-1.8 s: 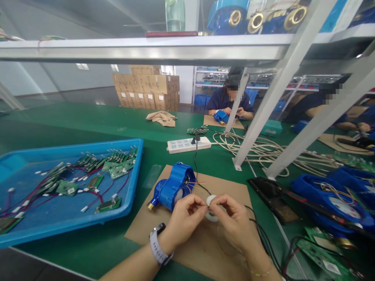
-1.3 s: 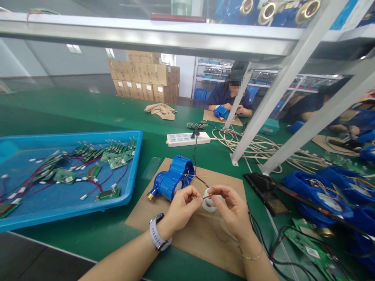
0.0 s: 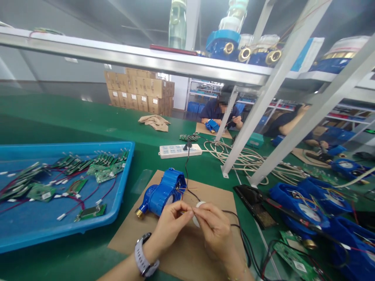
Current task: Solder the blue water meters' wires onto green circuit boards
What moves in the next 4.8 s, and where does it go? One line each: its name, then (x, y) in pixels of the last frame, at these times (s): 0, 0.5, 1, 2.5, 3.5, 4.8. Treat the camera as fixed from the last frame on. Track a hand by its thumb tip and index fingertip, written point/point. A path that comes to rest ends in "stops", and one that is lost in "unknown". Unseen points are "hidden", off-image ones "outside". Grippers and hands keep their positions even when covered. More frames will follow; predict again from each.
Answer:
green circuit board with display and red lead: (296, 261) (296, 261) (296, 261) (306, 268) (211, 217) (209, 220)
right hand: (199, 214)/(191, 211) (199, 214)/(197, 220) (199, 215)/(193, 217) (308, 276)/(314, 261) (213, 227)/(221, 210) (210, 234)/(220, 215)

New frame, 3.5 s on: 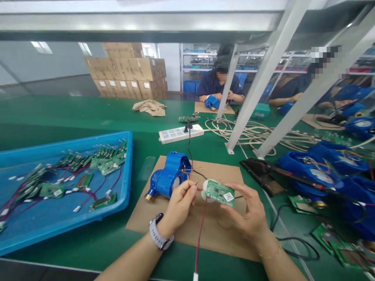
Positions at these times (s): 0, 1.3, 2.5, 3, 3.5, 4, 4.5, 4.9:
green circuit board with display and red lead: (220, 193) (216, 194) (217, 203) (212, 202) (206, 195) stops
thin water meter wires: (196, 184) (202, 191) (209, 200) (191, 185) (190, 180) stops
left hand: (197, 184)/(200, 191) (206, 192)/(201, 199) (208, 201)/(212, 205) (208, 198)/(202, 214) (200, 189)/(199, 202) stops
right hand: (222, 202)/(230, 185) (219, 208)/(229, 190) (215, 219)/(229, 193) (206, 213)/(217, 188) (217, 210)/(233, 183) (216, 211)/(237, 185) (217, 211)/(239, 188) (217, 210)/(236, 189)

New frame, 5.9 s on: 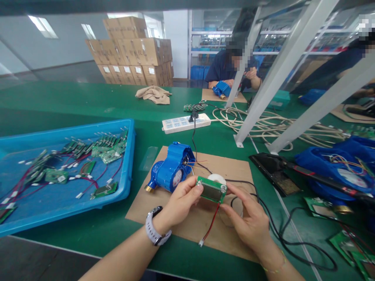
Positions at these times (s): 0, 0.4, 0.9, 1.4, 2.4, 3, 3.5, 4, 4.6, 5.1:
green circuit board with display and red lead: (211, 190) (215, 190) (219, 194) (218, 199) (218, 200) (203, 193) (202, 200) (224, 187) (215, 185) (229, 189)
thin water meter wires: (193, 172) (194, 173) (196, 175) (195, 174) (192, 173) (188, 172) (190, 177) (189, 188) (179, 181) (191, 181)
left hand: (204, 185)/(205, 192) (207, 187)/(207, 195) (207, 191)/(213, 186) (203, 193)/(215, 186) (205, 194)/(215, 188) (200, 184)/(198, 196) (210, 198)/(202, 207) (214, 205)/(202, 173) (188, 176)/(195, 176) (194, 180)/(204, 177)
right hand: (223, 203)/(225, 185) (228, 202)/(229, 188) (232, 201)/(228, 197) (233, 203)/(229, 203) (234, 202)/(229, 202) unknown

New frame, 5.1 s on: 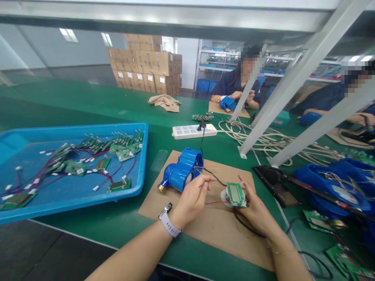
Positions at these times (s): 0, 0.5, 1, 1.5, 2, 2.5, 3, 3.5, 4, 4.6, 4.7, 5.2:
green circuit board with display and red lead: (236, 194) (241, 187) stops
thin water meter wires: (203, 183) (213, 189) (221, 193) (221, 197) (217, 193) (215, 191) (214, 190) (213, 189) (214, 193) (215, 192) (214, 191) (217, 194)
left hand: (207, 182)/(214, 181) (210, 194)/(216, 195) (216, 194)/(221, 197) (217, 197)/(217, 202) (214, 191)/(214, 197) (213, 190)/(211, 194) (214, 189)/(211, 193) (213, 189)/(211, 193) (215, 191)/(212, 194) (215, 191)/(212, 195) (215, 191)/(212, 195) (215, 195)/(214, 199)
right hand: (235, 202)/(239, 177) (213, 196)/(214, 187) (225, 194)/(223, 198) (225, 197)/(224, 203) (229, 197)/(223, 192) (225, 199)/(219, 190) (221, 201)/(220, 184) (217, 203)/(215, 187) (222, 200)/(215, 187) (224, 199)/(217, 191) (225, 197)/(220, 189) (224, 196)/(219, 194)

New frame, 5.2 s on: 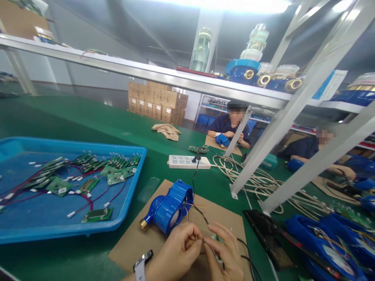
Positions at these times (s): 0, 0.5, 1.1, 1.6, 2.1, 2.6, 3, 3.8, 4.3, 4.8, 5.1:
green circuit board with display and red lead: (222, 236) (222, 236) (222, 236) (219, 240) (214, 235) (209, 230) stops
thin water meter wires: (203, 240) (207, 238) (202, 235) (203, 234) (201, 230) (201, 235) (201, 236) (202, 244) (202, 246) (203, 240) (203, 239)
left hand: (200, 240)/(199, 246) (198, 239)/(203, 242) (199, 235)/(200, 239) (199, 233)/(200, 239) (197, 232)/(198, 238) (196, 234)/(194, 242) (196, 235)/(193, 243) (193, 244)/(193, 248) (194, 243)/(196, 249) (199, 240)/(201, 244) (200, 240)/(201, 245)
right hand: (209, 243)/(205, 240) (218, 239)/(215, 239) (248, 237)/(247, 226) (218, 253)/(225, 227) (221, 242)/(217, 216) (214, 245)/(210, 232) (210, 251)/(207, 237) (211, 247)/(207, 249) (210, 247)/(207, 251) (210, 244)/(208, 246) (211, 243)/(207, 245)

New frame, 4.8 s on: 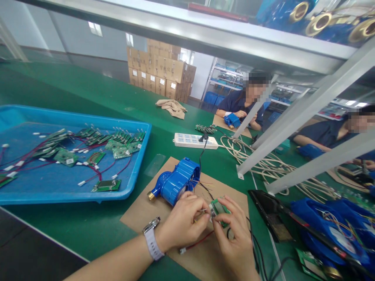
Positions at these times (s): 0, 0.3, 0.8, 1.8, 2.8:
green circuit board with display and red lead: (220, 208) (220, 208) (220, 208) (225, 211) (226, 213)
thin water meter wires: (211, 215) (211, 214) (208, 207) (213, 205) (214, 208)
black and red soldering iron: (296, 219) (296, 219) (296, 219) (296, 219) (323, 233)
left hand: (207, 215)/(209, 219) (208, 215)/(209, 219) (207, 211)/(207, 213) (209, 210)/(208, 210) (211, 211)/(208, 214)
right hand: (217, 219)/(215, 221) (218, 218)/(215, 220) (245, 216)/(248, 212) (220, 224)/(222, 210) (299, 215)/(303, 222)

